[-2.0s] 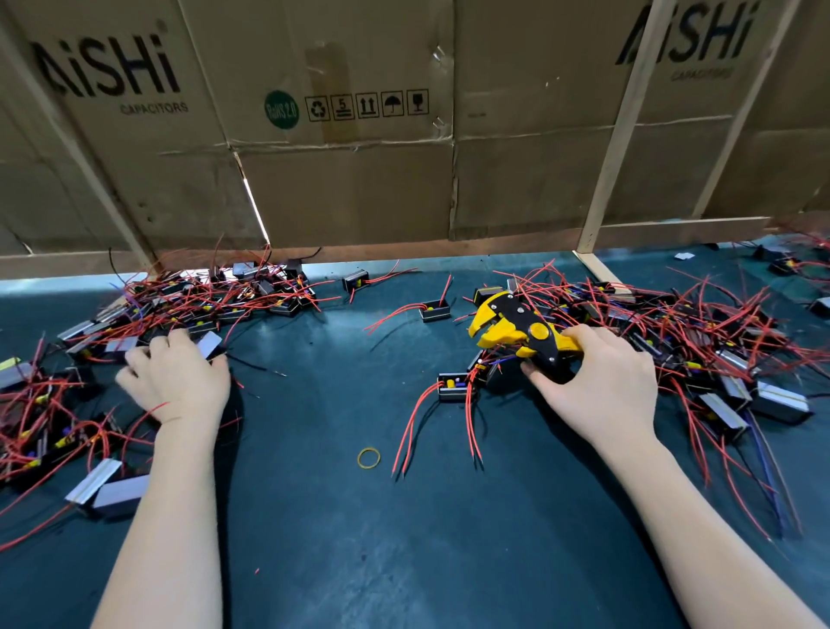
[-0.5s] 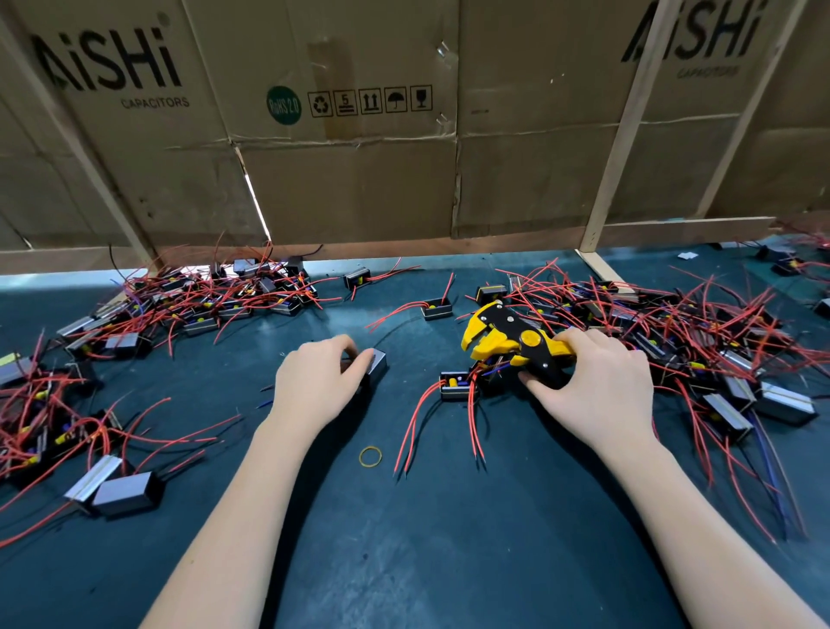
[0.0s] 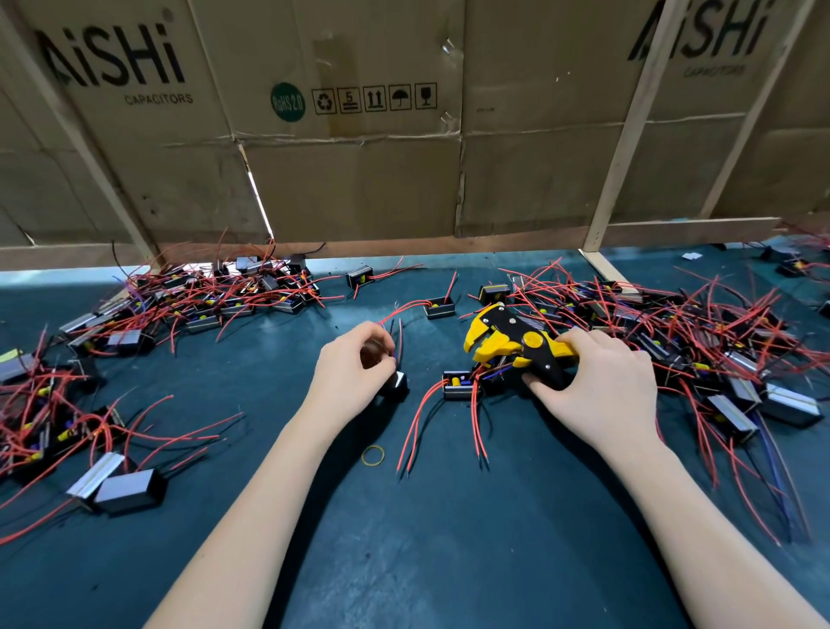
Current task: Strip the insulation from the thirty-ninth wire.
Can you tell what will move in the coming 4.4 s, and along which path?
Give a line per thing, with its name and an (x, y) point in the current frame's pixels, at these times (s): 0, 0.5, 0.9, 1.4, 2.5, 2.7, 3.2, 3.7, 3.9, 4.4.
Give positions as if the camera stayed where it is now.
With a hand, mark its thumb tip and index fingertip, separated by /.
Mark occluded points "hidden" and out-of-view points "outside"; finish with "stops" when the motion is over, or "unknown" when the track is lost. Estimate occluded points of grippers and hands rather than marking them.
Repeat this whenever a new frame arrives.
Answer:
yellow and black wire stripper: (517, 341) (520, 333) (559, 307) (530, 320) (518, 328) (505, 331) (500, 340) (517, 330) (501, 340) (492, 339)
left hand: (386, 364)/(393, 352) (384, 356)/(402, 336) (402, 336)/(408, 336) (417, 339)/(419, 354) (444, 351)/(461, 367) (446, 352)/(460, 373) (449, 358)/(456, 380) (426, 330)/(401, 365) (426, 326)/(401, 365) (425, 332)/(410, 368)
right hand: (528, 375)/(558, 351) (524, 363)/(556, 348) (541, 336)/(559, 332) (531, 351)/(574, 346) (524, 359)/(571, 345) (515, 364)/(563, 348) (516, 373)/(554, 378) (517, 359)/(565, 353) (507, 370)/(550, 358) (498, 369)/(539, 362)

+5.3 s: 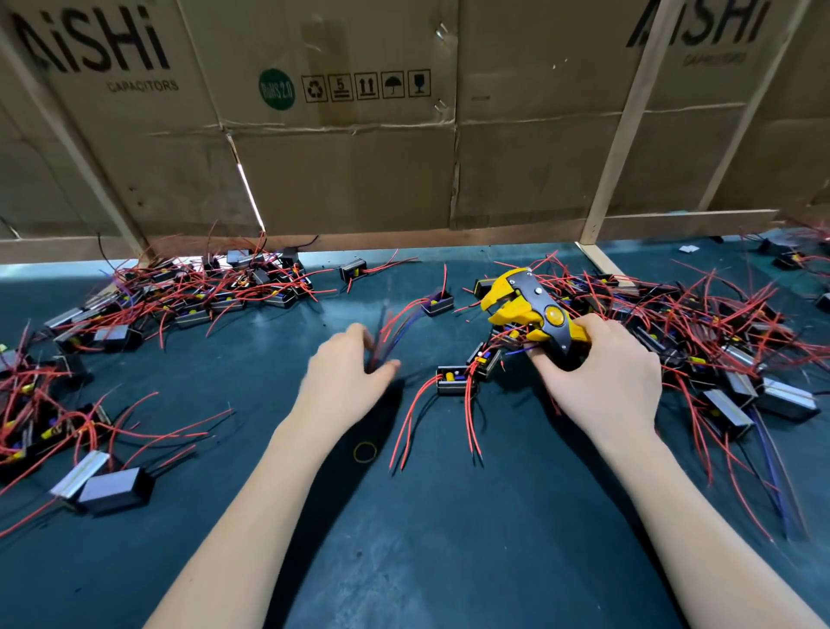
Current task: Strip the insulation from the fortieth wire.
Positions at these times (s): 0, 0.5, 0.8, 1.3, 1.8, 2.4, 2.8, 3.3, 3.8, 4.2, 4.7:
yellow and black wire stripper: (534, 311) (538, 309) (531, 315) (517, 322) (525, 316) (524, 321) (524, 322) (525, 317) (521, 316) (548, 305) (545, 304)
black module with red wires: hidden hidden hidden hidden hidden hidden (415, 346) (443, 394) (441, 396) (430, 393) (416, 390)
black module with red wires: hidden hidden hidden (298, 281) (308, 309) (321, 316) stops
left hand: (405, 365)/(379, 349) (311, 336)/(290, 302) (270, 341)/(220, 320) (308, 312)/(280, 296) (281, 320)/(272, 301) (270, 314)/(268, 319) (376, 330)/(377, 334) (397, 373)/(406, 373) (429, 397)/(436, 377) (423, 396)/(413, 381) (391, 385)/(414, 370)
right hand: (532, 344)/(567, 337) (537, 341)/(568, 331) (534, 354)/(564, 333) (525, 362)/(559, 341) (533, 358)/(563, 334) (529, 361)/(559, 341) (531, 361)/(561, 341) (531, 358)/(558, 334) (500, 345)/(497, 380) (520, 317)/(509, 363) (531, 318)/(502, 370)

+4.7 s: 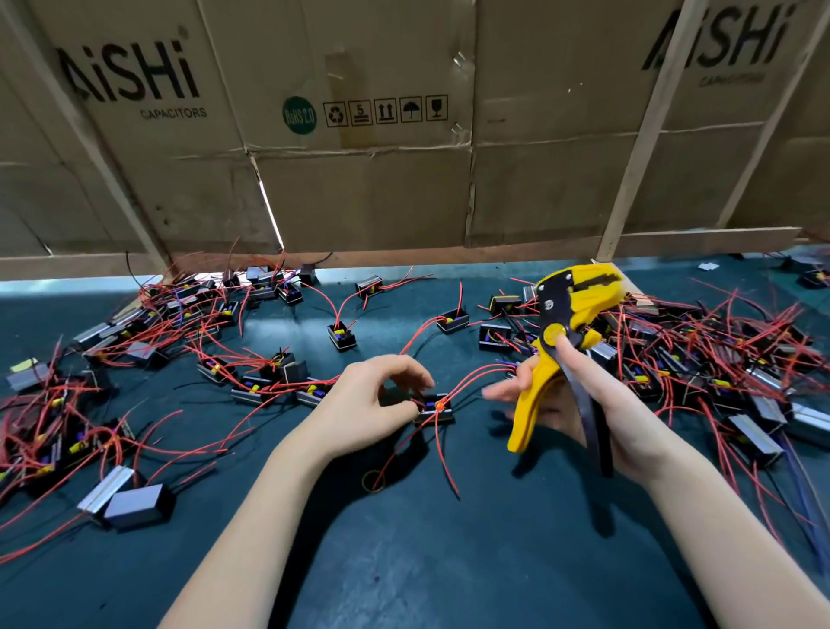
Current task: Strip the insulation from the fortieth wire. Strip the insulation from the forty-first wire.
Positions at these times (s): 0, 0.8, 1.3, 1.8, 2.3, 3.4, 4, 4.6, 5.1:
yellow and black wire stripper: (564, 327) (684, 300) (556, 342) (533, 347) (515, 364) (504, 371) (505, 374) (501, 374) (561, 333)
black module with red wires: (433, 410) (428, 408) (426, 421) (427, 432) (441, 442) (437, 448) (437, 441) (437, 444) (506, 381)
left hand: (408, 405)/(431, 390) (400, 401)/(439, 387) (401, 412)/(434, 399) (434, 420)/(438, 411) (452, 413)/(446, 426) (452, 433)/(444, 434) (457, 421)/(439, 426) (456, 423)/(435, 429) (423, 377)/(429, 327)
right hand: (551, 341)/(521, 392) (648, 315)/(584, 319) (525, 379)/(494, 355) (500, 391)/(524, 402) (539, 405)/(572, 371) (533, 400)/(561, 373) (533, 401)/(560, 370) (529, 405)/(559, 389) (562, 363)/(600, 354)

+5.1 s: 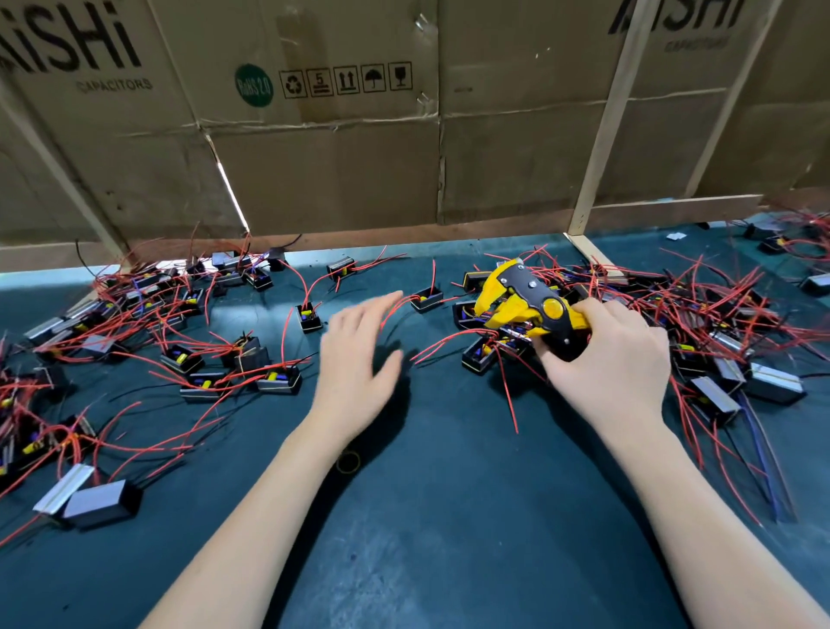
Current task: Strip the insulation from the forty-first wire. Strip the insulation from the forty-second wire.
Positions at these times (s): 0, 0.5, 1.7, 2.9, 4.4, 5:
yellow and black wire stripper: (532, 306) (521, 310) (502, 321) (486, 332) (484, 335) (493, 326)
black module with red wires: (427, 300) (406, 332) (384, 385) (412, 402) (411, 413) (414, 414)
left hand: (396, 357)/(400, 306) (379, 341)/(371, 364) (407, 362)/(406, 366) (431, 359)/(429, 362) (437, 366)/(437, 379) (430, 367)/(426, 382)
right hand: (534, 336)/(570, 325) (526, 342)/(557, 327) (523, 359)/(558, 330) (502, 360)/(536, 364) (506, 362)/(534, 345) (510, 356)/(543, 343)

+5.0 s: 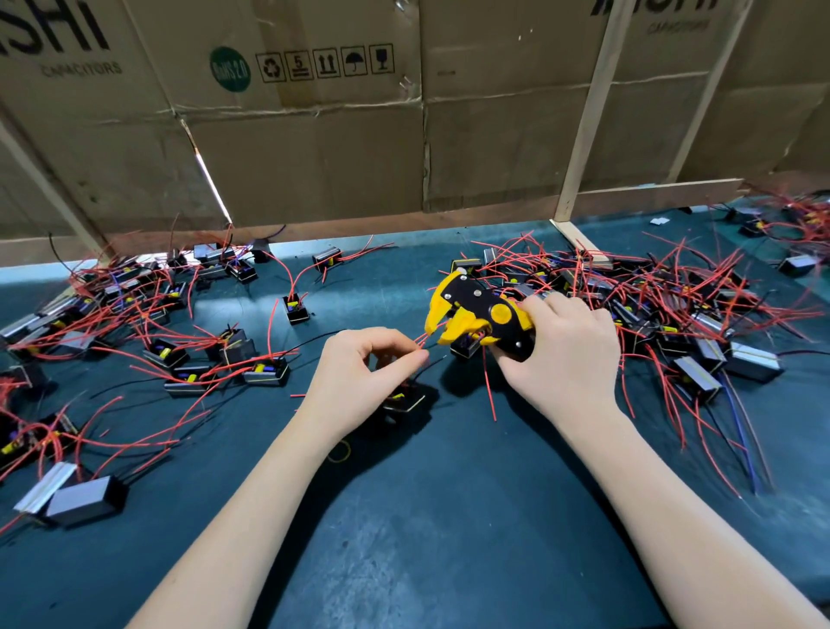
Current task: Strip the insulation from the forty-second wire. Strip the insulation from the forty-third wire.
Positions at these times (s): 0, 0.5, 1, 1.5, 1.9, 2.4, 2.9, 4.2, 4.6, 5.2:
yellow and black wire stripper: (481, 313) (568, 259) (455, 322) (547, 283) (488, 305) (501, 304) (502, 302) (499, 299) (498, 304) (489, 320)
black module with red wires: (403, 402) (486, 353) hidden hidden hidden hidden hidden hidden hidden hidden
black module with red and black wires: (265, 372) (265, 372) (282, 366) (300, 360) (305, 359) stops
black module with red wires: (237, 348) (237, 348) hidden hidden hidden hidden (239, 348) (259, 375) stops
left hand: (419, 355)/(414, 369) (360, 322)/(340, 265) (274, 346)/(272, 345) (296, 347)/(308, 337) (313, 323)/(319, 319) (222, 354)/(234, 332) (243, 363)/(213, 350) (424, 389)/(426, 365) (425, 349)/(406, 350) (431, 366)/(438, 357)
right hand: (498, 342)/(530, 328) (549, 285)/(577, 300) (445, 332)/(448, 383) (507, 293)/(487, 315) (460, 342)/(456, 344) (471, 351)/(457, 347) (476, 349)/(457, 348) (464, 348)/(455, 347) (462, 341)/(454, 352) (494, 347)/(536, 338)

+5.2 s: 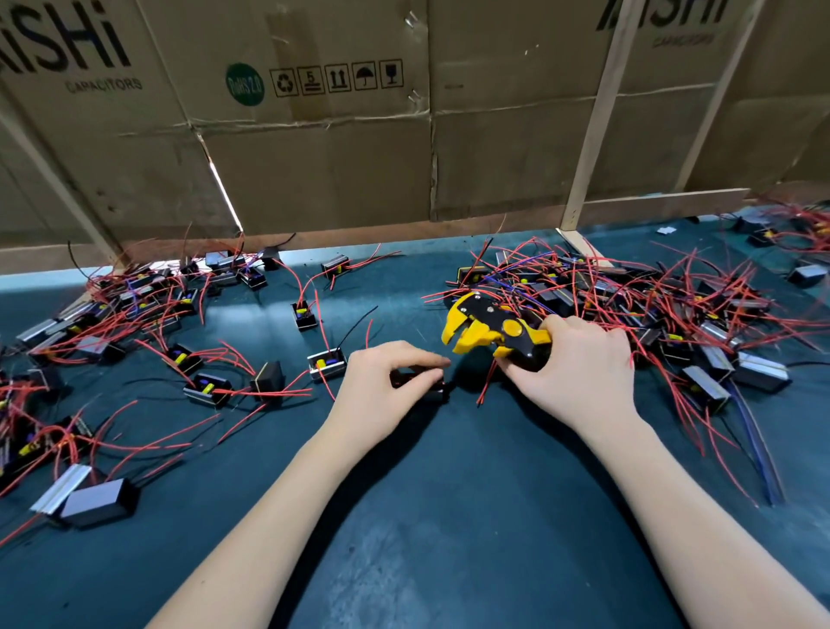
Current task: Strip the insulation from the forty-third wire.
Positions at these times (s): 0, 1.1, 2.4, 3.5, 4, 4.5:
yellow and black wire stripper: (495, 328) (487, 332) (478, 343) (491, 327) (478, 345) (472, 348)
left hand: (437, 373)/(444, 365) (438, 394)/(429, 378) (440, 390)/(420, 375) (433, 399)/(420, 374) (443, 407)/(407, 359) (442, 409)/(414, 355)

